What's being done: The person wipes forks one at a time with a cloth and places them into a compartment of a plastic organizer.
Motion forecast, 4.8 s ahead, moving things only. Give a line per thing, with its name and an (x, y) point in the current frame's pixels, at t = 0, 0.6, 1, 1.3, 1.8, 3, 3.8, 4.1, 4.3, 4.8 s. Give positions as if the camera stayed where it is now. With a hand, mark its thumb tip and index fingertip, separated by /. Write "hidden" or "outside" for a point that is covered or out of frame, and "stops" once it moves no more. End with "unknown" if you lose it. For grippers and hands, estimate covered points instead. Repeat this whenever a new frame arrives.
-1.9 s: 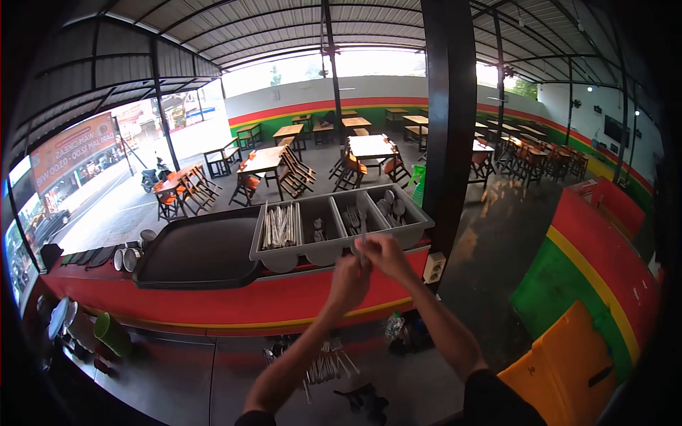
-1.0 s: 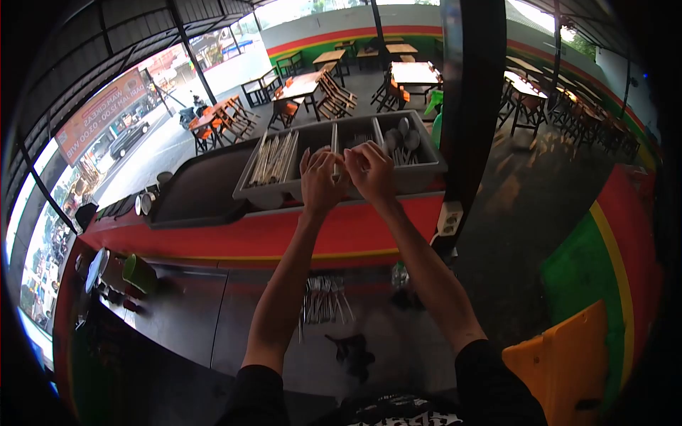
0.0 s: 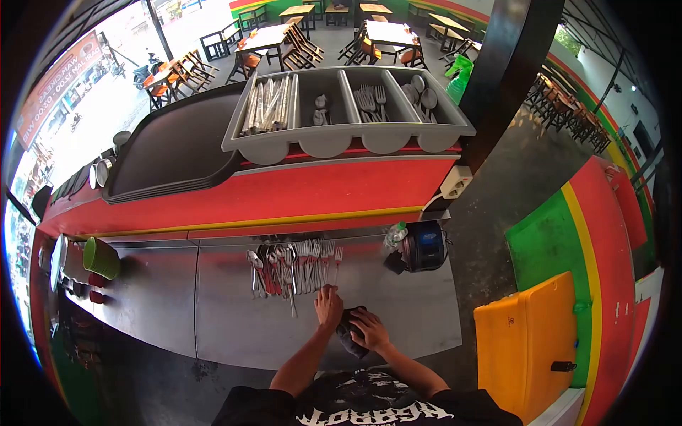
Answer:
dark gray and pink cloth: (353, 331) (344, 326) (344, 323) (346, 326) (313, 336) (356, 289) (330, 307) (367, 274) (356, 279) (306, 336)
metal fork: hidden (342, 276) (326, 312) (327, 320) hidden (323, 326) (318, 331) (319, 329) (321, 327) (325, 327)
left hand: (337, 297)/(336, 288) (334, 288)/(330, 288) (319, 322)/(318, 324) (317, 336)/(315, 339) (313, 339)/(309, 333) (310, 341)/(309, 345) (309, 340)/(308, 346) (308, 344)/(306, 349) (309, 342)/(308, 348) (310, 349)/(305, 347)
right hand: (353, 331)/(352, 321) (334, 342)/(341, 326) (336, 337)/(342, 326) (339, 334)/(346, 327) (311, 347)/(309, 334) (352, 290)/(363, 281) (333, 313)/(330, 303) (360, 274)/(369, 266) (347, 290)/(360, 280) (305, 349)/(304, 336)

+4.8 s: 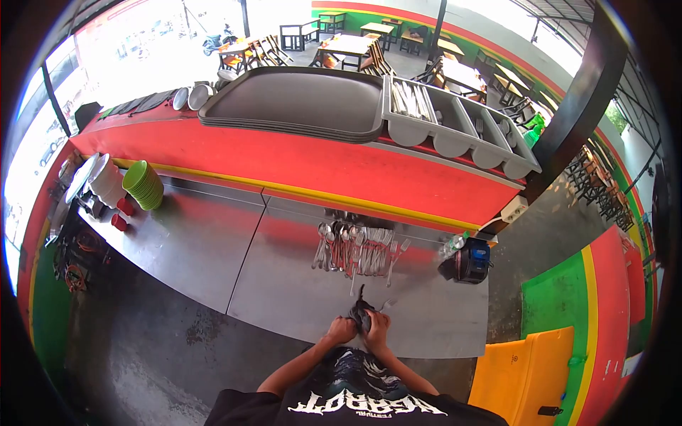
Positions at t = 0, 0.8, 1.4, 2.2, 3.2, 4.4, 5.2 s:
dark gray and pink cloth: (361, 314) (419, 288) (406, 310) (369, 309) (446, 261) (408, 281) (364, 309)
right hand: (361, 324)/(366, 311) (421, 284)/(429, 283) (407, 313)/(418, 309) (379, 318)/(378, 303) (445, 262)/(455, 259) (414, 279)/(423, 275) (368, 317)/(368, 305)

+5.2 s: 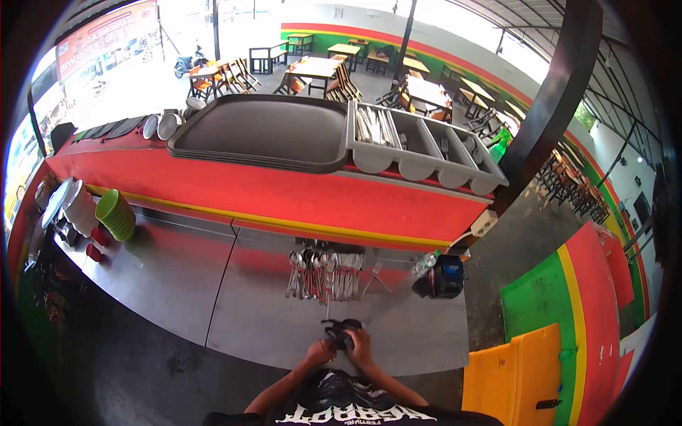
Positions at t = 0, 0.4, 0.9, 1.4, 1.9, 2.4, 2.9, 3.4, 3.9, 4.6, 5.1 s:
dark gray and pink cloth: (342, 333) (350, 328) (356, 322) (382, 318) stops
metal fork: (344, 339) (339, 342) (344, 341) (342, 328) (396, 300) (472, 151) (459, 149) hidden hidden hidden hidden
left hand: (335, 349)/(335, 349) (336, 344)/(338, 348) (338, 345)/(339, 349) (332, 343)/(334, 349) (386, 312)/(392, 317) (468, 181)/(460, 184) (460, 158)/(456, 155) (451, 153)/(448, 152) (442, 155)/(438, 150) (452, 153)/(445, 148) (429, 242)/(433, 221)
right hand: (346, 341)/(345, 330) (353, 334)/(359, 322) (361, 322)/(368, 315) (392, 321)/(403, 314) (398, 305)/(388, 302) (470, 164)/(466, 167) (457, 152)/(459, 153) (456, 152)/(456, 155) (461, 167)/(459, 169) (468, 152)/(465, 155) (442, 212)/(452, 203)

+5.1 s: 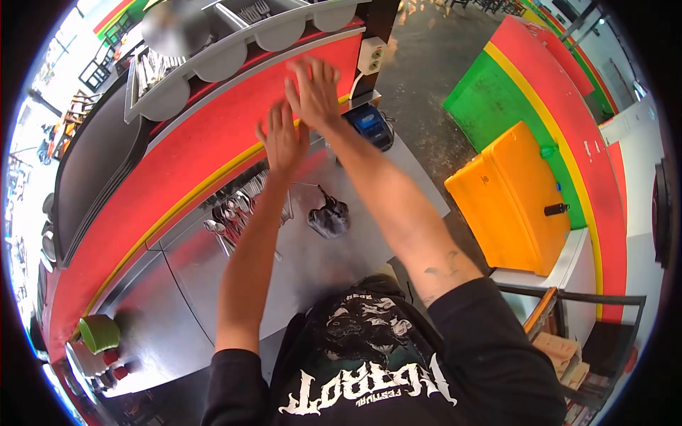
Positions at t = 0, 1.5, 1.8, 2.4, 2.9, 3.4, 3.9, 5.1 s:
dark gray and pink cloth: (329, 218) (327, 220) (334, 231) (305, 253) (310, 210) (302, 242) (309, 195) (305, 233)
metal fork: hidden (310, 253) (309, 262) (310, 268) (303, 251) (306, 264) (303, 250) (307, 256)
left hand: (303, 124)/(289, 99) (312, 258)/(315, 267) (306, 267)/(310, 279) (308, 270)/(311, 272) stops
right hand: (289, 83)/(293, 65) (325, 231)/(328, 215) (332, 235)/(339, 225) (301, 263)/(301, 252) (302, 216)/(309, 207) (301, 258)/(294, 247) (305, 203)/(310, 192) (302, 242)/(306, 232)

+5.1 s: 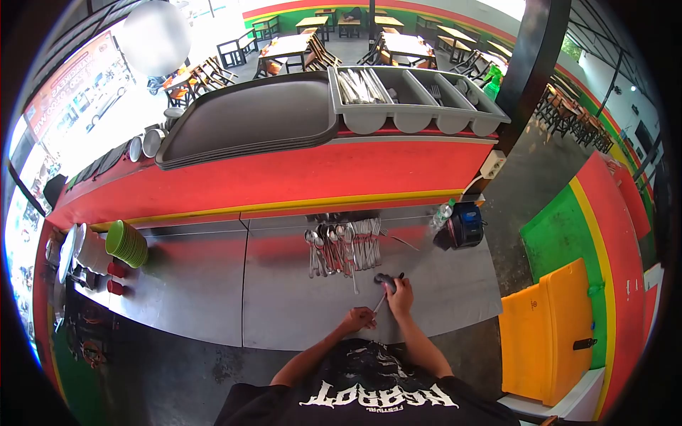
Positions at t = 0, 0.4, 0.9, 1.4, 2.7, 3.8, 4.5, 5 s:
dark gray and pink cloth: (387, 282) (415, 271) (376, 307) (402, 268) (409, 303) (490, 289) (421, 318) (458, 283)
metal fork: (380, 301) (382, 296) (380, 293) (383, 298) (380, 309) (476, 317) (452, 300) (465, 311)
left hand: (373, 314)/(375, 316) (372, 314)/(371, 318) (370, 315)/(373, 318) (371, 317)/(372, 319) (378, 330)/(383, 332) (465, 340)/(465, 342) (448, 333)/(451, 327) (458, 336)/(459, 335)
right hand: (387, 285)/(394, 280) (417, 263)/(418, 267) (372, 312)/(377, 306) (402, 271)/(411, 267) (417, 307)/(412, 303) (506, 289)/(507, 284) (459, 332)/(457, 322) (481, 282)/(483, 273)

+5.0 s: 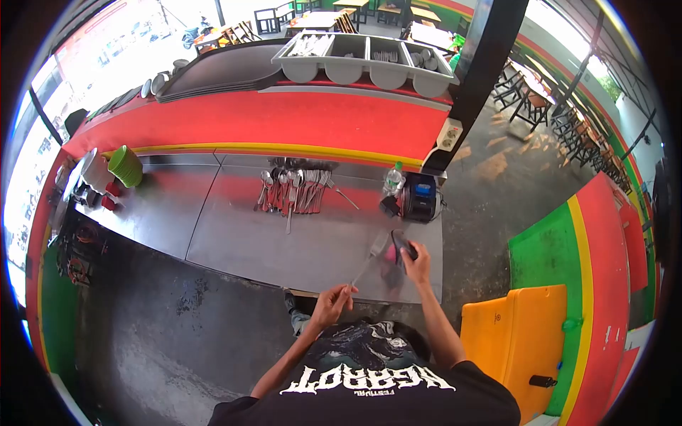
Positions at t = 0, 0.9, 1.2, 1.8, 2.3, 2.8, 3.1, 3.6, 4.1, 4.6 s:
dark gray and pink cloth: (399, 257) (369, 288) (417, 266) (392, 274) (368, 260) stops
metal fork: (365, 266) (392, 273) (385, 286) (369, 270) (376, 269) (360, 258) (349, 198) (370, 46) (393, 46) hidden
left hand: (348, 289)/(355, 292) (365, 303)/(368, 307) (362, 306)/(366, 310) (353, 297)/(359, 300) (363, 297)/(371, 304) (354, 288)/(359, 288) (348, 237)/(351, 237) (373, 67)/(374, 81) (394, 47)/(391, 61) (350, 201)/(346, 198)
right hand: (403, 249)/(410, 242) (384, 287)/(388, 277) (429, 268)/(438, 261) (405, 280)/(411, 275) (379, 288)/(367, 281) (359, 276)/(357, 273) (350, 221)/(350, 218) (378, 58)/(377, 59) (395, 44)/(394, 49) (369, 194)/(375, 188)

